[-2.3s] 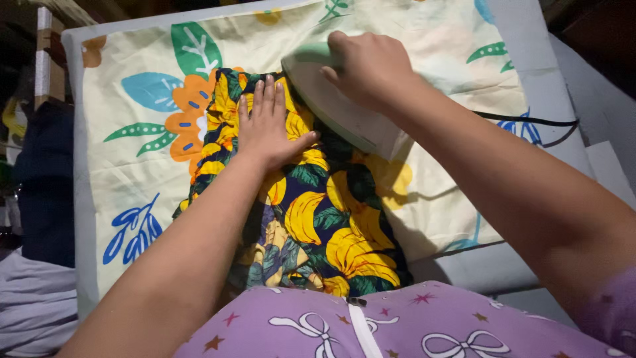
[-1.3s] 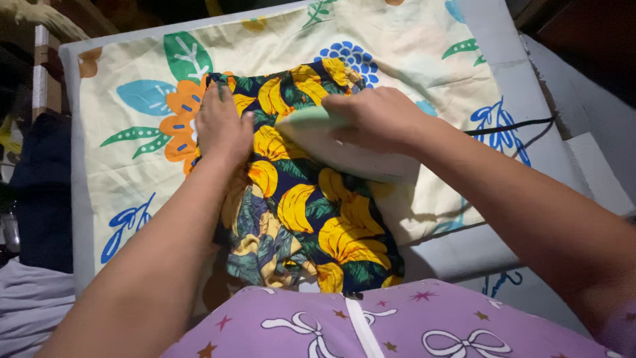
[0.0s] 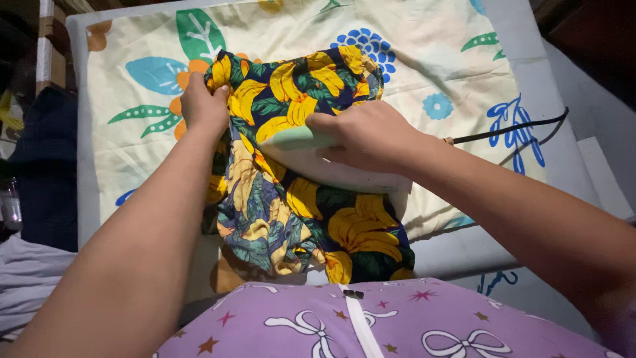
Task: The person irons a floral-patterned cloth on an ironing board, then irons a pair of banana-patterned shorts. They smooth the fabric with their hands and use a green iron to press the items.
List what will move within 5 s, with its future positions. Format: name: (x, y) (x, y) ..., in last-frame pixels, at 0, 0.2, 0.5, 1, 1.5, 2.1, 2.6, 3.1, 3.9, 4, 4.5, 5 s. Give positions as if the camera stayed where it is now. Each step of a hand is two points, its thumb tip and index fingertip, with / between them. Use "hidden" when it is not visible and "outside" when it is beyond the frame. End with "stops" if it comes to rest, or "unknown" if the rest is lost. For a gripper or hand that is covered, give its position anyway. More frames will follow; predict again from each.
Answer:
green and white iron: (333, 159) (318, 144) (313, 135) (335, 166) (303, 125) (329, 159) (306, 132) (324, 156) (298, 120) (299, 126) (314, 157) (302, 128)
left hand: (225, 87)/(208, 84) (225, 86)/(208, 84) (223, 87)/(205, 85) (221, 90)/(205, 82) (232, 99)/(207, 80) (234, 95)/(210, 83) (231, 89)/(218, 84) (201, 85)/(194, 82) (223, 101)/(213, 94) (215, 96)/(205, 86) (214, 102)/(195, 95) (216, 109)/(201, 103)
right hand: (327, 158)/(320, 131) (310, 136)/(309, 113) (297, 126)/(299, 102) (330, 165)/(314, 132) (289, 114)/(293, 94) (316, 148)/(320, 124) (291, 116)/(297, 97) (313, 147)/(317, 126) (283, 107)/(285, 83) (283, 114)/(287, 90) (306, 150)/(307, 124) (287, 116)/(291, 93)

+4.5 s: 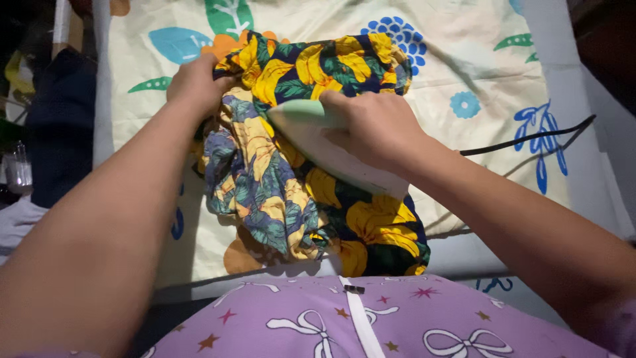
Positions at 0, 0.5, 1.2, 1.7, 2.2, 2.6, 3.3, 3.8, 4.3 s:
green and white iron: (336, 144) (325, 115) (360, 174) (341, 137) (341, 119) (354, 147) (355, 150) (345, 123) (400, 108)
left hand: (235, 82)/(216, 73) (236, 89)/(221, 81) (262, 97)/(258, 61) (275, 107)/(267, 78) (276, 112)/(266, 83) (271, 115)/(261, 84) stops
right hand: (329, 136)/(332, 110) (312, 101)/(318, 78) (352, 169)/(350, 135) (330, 124)/(340, 101) (332, 101)/(339, 80) (349, 132)/(353, 105) (342, 138)/(352, 112) (333, 100)/(344, 82) (395, 87)/(407, 66)

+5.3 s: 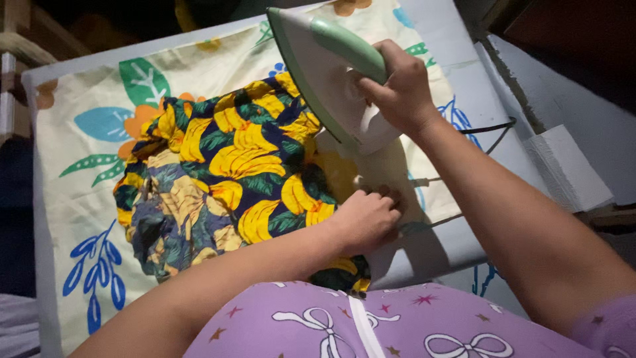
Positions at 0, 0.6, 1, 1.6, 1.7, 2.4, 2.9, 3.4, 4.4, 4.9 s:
green and white iron: (338, 80) (336, 78) (336, 59) (355, 62) (355, 66) (375, 69) (369, 57) (389, 55) (412, 66) (412, 66)
banana-patterned shorts: (238, 184) (238, 184) (238, 184) (238, 184) (238, 184) (238, 184) (238, 184) (238, 184) (238, 184) (267, 193)
cream floral cloth: (253, 157) (256, 152) (254, 147) (253, 150) (251, 151) (267, 157) (268, 149) (268, 149) (288, 162) (300, 158)
left hand: (394, 237)/(386, 223) (379, 222)/(368, 213) (399, 206)/(406, 201) (413, 216)/(422, 211) (411, 220)/(421, 214) (419, 247)/(449, 236) (333, 184)/(329, 173) (320, 189)/(329, 158) (140, 224)/(120, 210) (258, 155)/(255, 133)
right hand: (360, 79)/(365, 64) (362, 90)/(360, 66) (361, 85)/(362, 58) (373, 95)/(383, 63) (373, 94)/(381, 65) (394, 91)/(402, 53) (384, 93)/(392, 74) (398, 108)/(423, 77) (339, 196)/(341, 158) (316, 186)/(328, 173)

